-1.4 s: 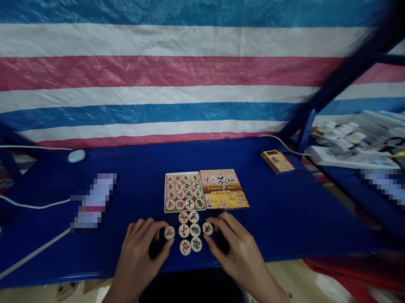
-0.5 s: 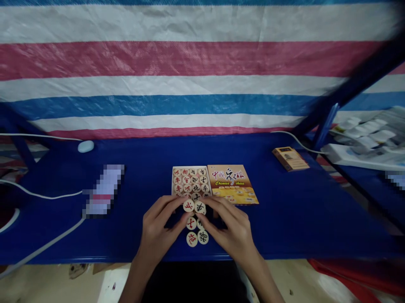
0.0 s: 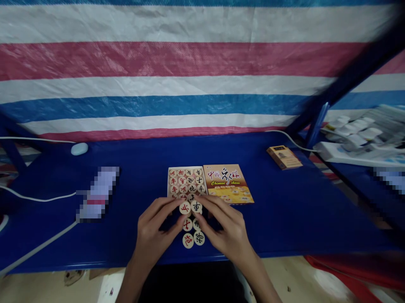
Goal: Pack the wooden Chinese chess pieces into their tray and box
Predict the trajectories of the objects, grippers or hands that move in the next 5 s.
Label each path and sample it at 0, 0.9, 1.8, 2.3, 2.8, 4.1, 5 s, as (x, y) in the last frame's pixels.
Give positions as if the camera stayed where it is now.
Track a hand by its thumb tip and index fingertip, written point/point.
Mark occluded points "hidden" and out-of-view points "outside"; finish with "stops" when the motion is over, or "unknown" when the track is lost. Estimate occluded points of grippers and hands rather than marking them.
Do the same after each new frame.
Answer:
red soldier (兵) wooden chess piece: (185, 207) (184, 207) (182, 206) (173, 187) stops
black chariot (車) wooden chess piece: (196, 206) (196, 209) (195, 207) (202, 186) stops
red advisor (士) wooden chess piece: (187, 225) (187, 225) (187, 225) (187, 225) (187, 225) (189, 211) (188, 211)
black elephant (象) wooden chess piece: (197, 225) (197, 225) (197, 225) (197, 225) (197, 225) (201, 208) (200, 209)
left hand: (183, 214)/(186, 201) (181, 215)/(185, 203) (178, 212)/(180, 199) (173, 192)/(174, 181) (168, 197)/(173, 188) (185, 217)/(187, 207) (186, 218)/(188, 208)
right hand: (201, 216)/(195, 198) (201, 218)/(195, 201) (201, 213)/(196, 198) (205, 195)/(199, 181) (212, 200)/(203, 187) (205, 216)/(204, 205) (203, 219)/(199, 202)

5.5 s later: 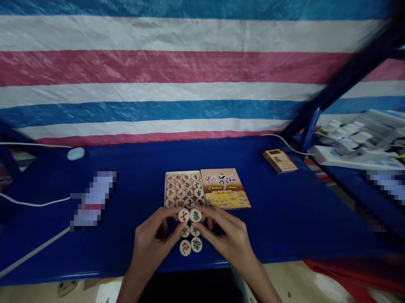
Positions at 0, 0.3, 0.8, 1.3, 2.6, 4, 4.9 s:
red advisor (士) wooden chess piece: (184, 215) (184, 216) (179, 193) stops
black elephant (象) wooden chess piece: (196, 215) (196, 215) (196, 194) (190, 193) stops
red cannon (炮) wooden chess piece: (185, 247) (185, 247) (185, 247) (185, 247) (183, 210) (184, 216) (182, 214)
black general (将) wooden chess piece: (196, 244) (196, 244) (196, 244) (196, 244) (194, 214) stops
left hand: (181, 223)/(182, 211) (181, 223)/(183, 211) (176, 199)/(176, 189) (174, 198)/(180, 189) (179, 217)/(181, 205) (181, 222)/(183, 211) (180, 220)/(180, 211)
right hand: (199, 225)/(196, 208) (199, 223)/(196, 207) (199, 200)/(197, 188) (197, 201)/(188, 192) (198, 219)/(196, 208) (198, 224)/(194, 206) (198, 223)/(195, 207)

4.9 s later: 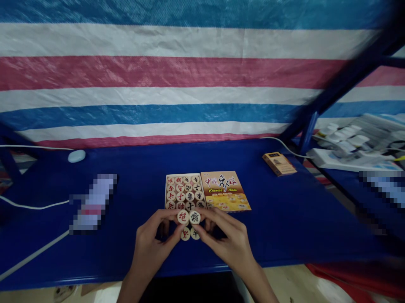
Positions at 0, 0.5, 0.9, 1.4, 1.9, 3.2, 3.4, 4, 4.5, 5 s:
red cannon (炮) wooden chess piece: (183, 217) (183, 218) (182, 218) (171, 205) (170, 187) stops
black general (将) wooden chess piece: (195, 217) (195, 218) (195, 217) (198, 207) (197, 186) stops
red soldier (兵) wooden chess piece: (185, 234) (185, 234) (185, 234) (185, 234) (185, 234) (185, 234) (184, 236) (184, 220) (185, 220) (183, 217)
black soldier (卒) wooden chess piece: (195, 233) (195, 233) (195, 233) (195, 233) (195, 233) (195, 233) (195, 237) (197, 219) (197, 218) (195, 216)
left hand: (181, 223)/(181, 214) (181, 224)/(181, 215) (181, 225)/(181, 214) (172, 211)/(169, 202) (169, 191)/(169, 181) (171, 237)/(174, 231) (177, 243)/(181, 233) (180, 228)/(183, 217) (181, 226)/(184, 216) (178, 224)/(182, 212)
right hand: (199, 226)/(196, 210) (199, 225)/(196, 210) (198, 225)/(196, 211) (200, 214)/(199, 203) (201, 190)/(198, 181) (207, 236)/(201, 227) (202, 246)/(195, 233) (200, 229)/(198, 215) (198, 225)/(199, 215) (200, 226)/(195, 210)

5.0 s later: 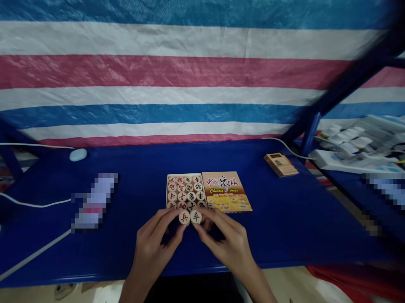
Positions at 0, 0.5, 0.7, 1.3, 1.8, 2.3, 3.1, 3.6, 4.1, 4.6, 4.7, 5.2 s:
red soldier (兵) wooden chess piece: (184, 217) (182, 216) (183, 218) (179, 185) stops
black soldier (卒) wooden chess piece: (196, 216) (194, 216) (194, 217) (191, 185) stops
left hand: (179, 224)/(183, 212) (178, 222)/(181, 210) (179, 224)/(182, 212) (178, 192)/(177, 183) (177, 193)/(182, 181) (171, 203)/(176, 192) (181, 230)/(184, 220) (180, 224)/(183, 210) (183, 229)/(188, 215) stops
right hand: (201, 227)/(197, 210) (199, 225)/(194, 209) (199, 225)/(194, 210) (194, 191)/(191, 181) (195, 192)/(187, 186) (204, 202)/(196, 194) (203, 232)/(201, 223) (200, 228)/(197, 215) (196, 229)/(197, 215) (194, 232)/(195, 211) (194, 234)/(193, 218) (196, 233)/(193, 215)

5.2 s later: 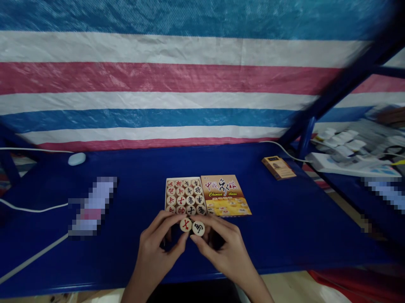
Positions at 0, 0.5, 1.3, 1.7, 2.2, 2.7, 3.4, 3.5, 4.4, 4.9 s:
red advisor (士) wooden chess piece: (185, 225) (188, 227) (187, 226) (185, 224) (184, 223) (183, 223) (184, 223) (184, 223) (170, 179) (171, 182)
black horse (馬) wooden chess piece: (199, 228) (199, 223) (198, 221) (197, 221) (196, 221) (195, 221) (195, 222) (195, 222) (196, 178) (195, 182)
left hand: (182, 232)/(188, 218) (182, 234)/(189, 219) (183, 234)/(189, 219) (182, 231)/(188, 216) (182, 230)/(186, 214) (181, 229)/(185, 213) (181, 229)/(184, 214) (180, 229)/(184, 214) (169, 183)/(172, 176) (170, 187)/(177, 179)
right hand: (195, 237)/(192, 219) (199, 232)/(192, 211) (202, 234)/(193, 212) (200, 232)/(195, 215) (200, 231)/(195, 215) (198, 231)/(196, 215) (198, 230)/(196, 215) (198, 230)/(196, 215) (197, 182)/(195, 175) (199, 186)/(194, 180)

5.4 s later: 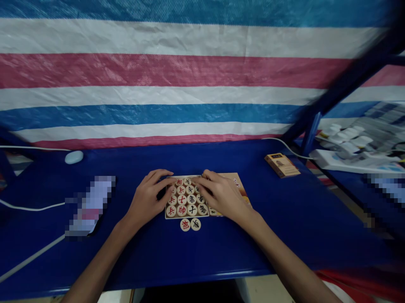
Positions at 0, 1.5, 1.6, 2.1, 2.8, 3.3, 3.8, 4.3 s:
red elephant (相) wooden chess piece: (185, 225) (187, 237) (187, 237) (185, 231) (183, 225) (183, 225) (183, 224) (178, 179)
black chariot (車) wooden chess piece: (196, 224) (198, 240) (198, 240) (198, 232) (196, 223) (195, 223) (195, 223) (192, 176)
left hand: (171, 188)/(180, 182) (183, 240)/(183, 230) (182, 241)/(184, 228) (183, 238)/(185, 226) (184, 232)/(182, 221) (183, 231)/(182, 219) (183, 230)/(183, 218) (177, 184)/(179, 176)
right hand: (201, 185)/(193, 181) (202, 249)/(194, 229) (201, 250)/(197, 230) (205, 240)/(195, 222) (200, 232)/(193, 216) (200, 233)/(194, 217) (199, 232)/(195, 216) (195, 182)/(191, 174)

